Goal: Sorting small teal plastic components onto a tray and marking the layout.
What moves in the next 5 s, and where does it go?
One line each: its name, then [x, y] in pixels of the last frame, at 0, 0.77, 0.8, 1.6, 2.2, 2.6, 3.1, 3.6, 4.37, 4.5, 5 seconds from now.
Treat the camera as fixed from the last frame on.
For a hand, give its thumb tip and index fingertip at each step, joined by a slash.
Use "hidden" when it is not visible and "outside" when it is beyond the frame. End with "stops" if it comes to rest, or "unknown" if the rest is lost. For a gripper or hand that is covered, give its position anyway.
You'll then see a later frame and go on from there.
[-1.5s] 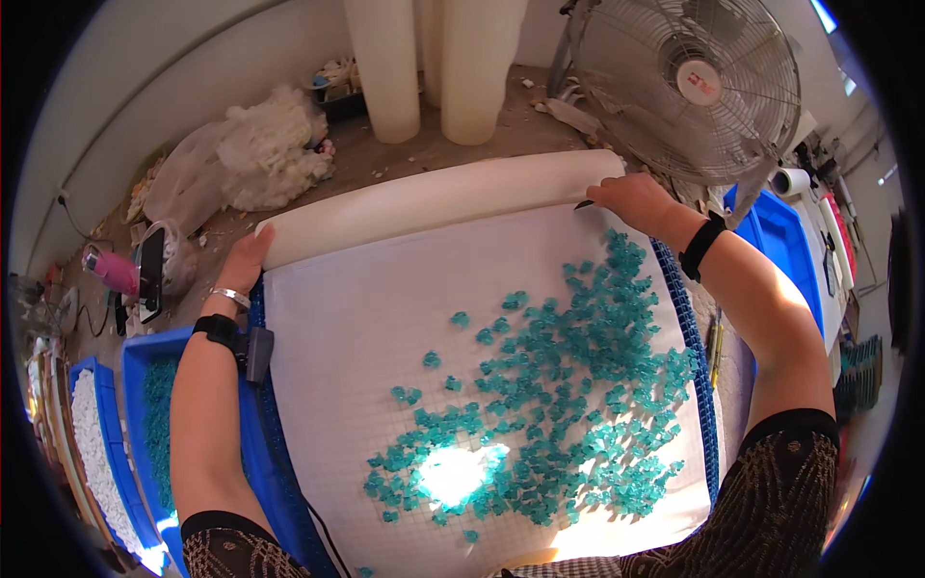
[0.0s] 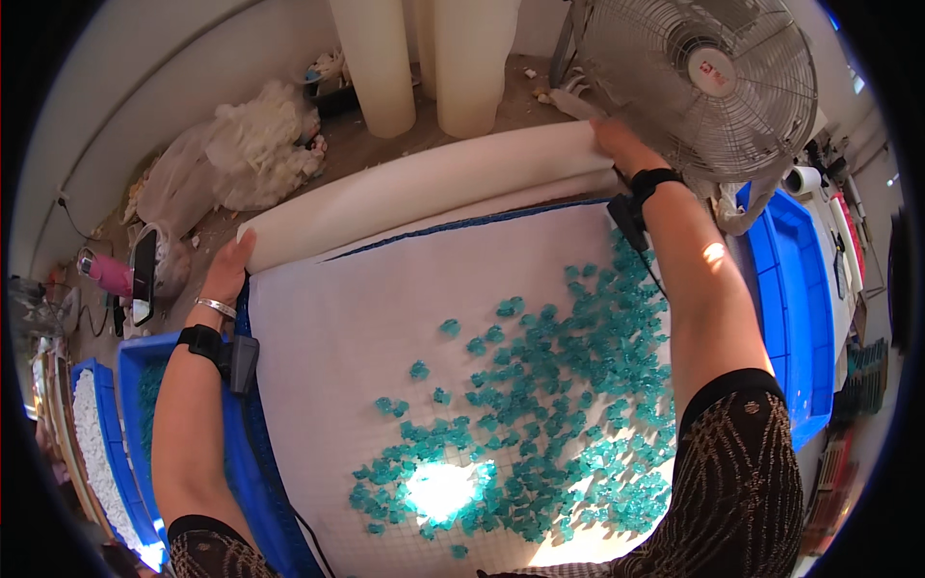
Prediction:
white paper sheet with teal pieces: [462, 387] [462, 387] [462, 387] [495, 393] [490, 389] [490, 386] [487, 389] [488, 392] [481, 419] stops
left hand: [251, 233]/[258, 242] [227, 249]/[228, 251] [225, 260]/[225, 261] [253, 285]/[249, 270] [250, 285]/[247, 279] [247, 284]/[252, 277] [244, 286]/[248, 298] [261, 286]/[251, 294] [267, 285]/[257, 298] [265, 286]/[257, 301] [268, 292]/[246, 292]
right hand: [590, 135]/[591, 131] [625, 162]/[625, 167] [626, 175]/[625, 179] [662, 214]/[662, 195] [645, 212]/[657, 213] [648, 213]/[640, 205] [652, 212]/[651, 217] [643, 217]/[657, 224] [648, 215]/[656, 221] [648, 214]/[656, 222] [649, 216]/[660, 202]

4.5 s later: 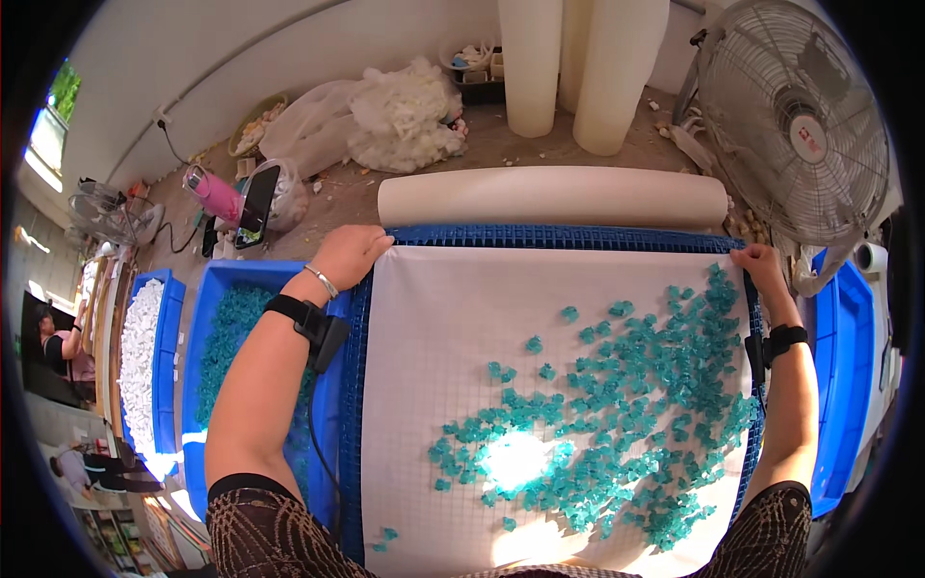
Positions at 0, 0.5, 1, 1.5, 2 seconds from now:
left hand: [390, 239]/[375, 251] [389, 246]/[366, 241] [383, 255]/[384, 246] [397, 256]/[367, 245] [405, 250]/[379, 246]
right hand: [734, 254]/[739, 264] [735, 257]/[746, 247] [731, 252]/[742, 238] [729, 251]/[734, 238] [710, 160]/[702, 172]

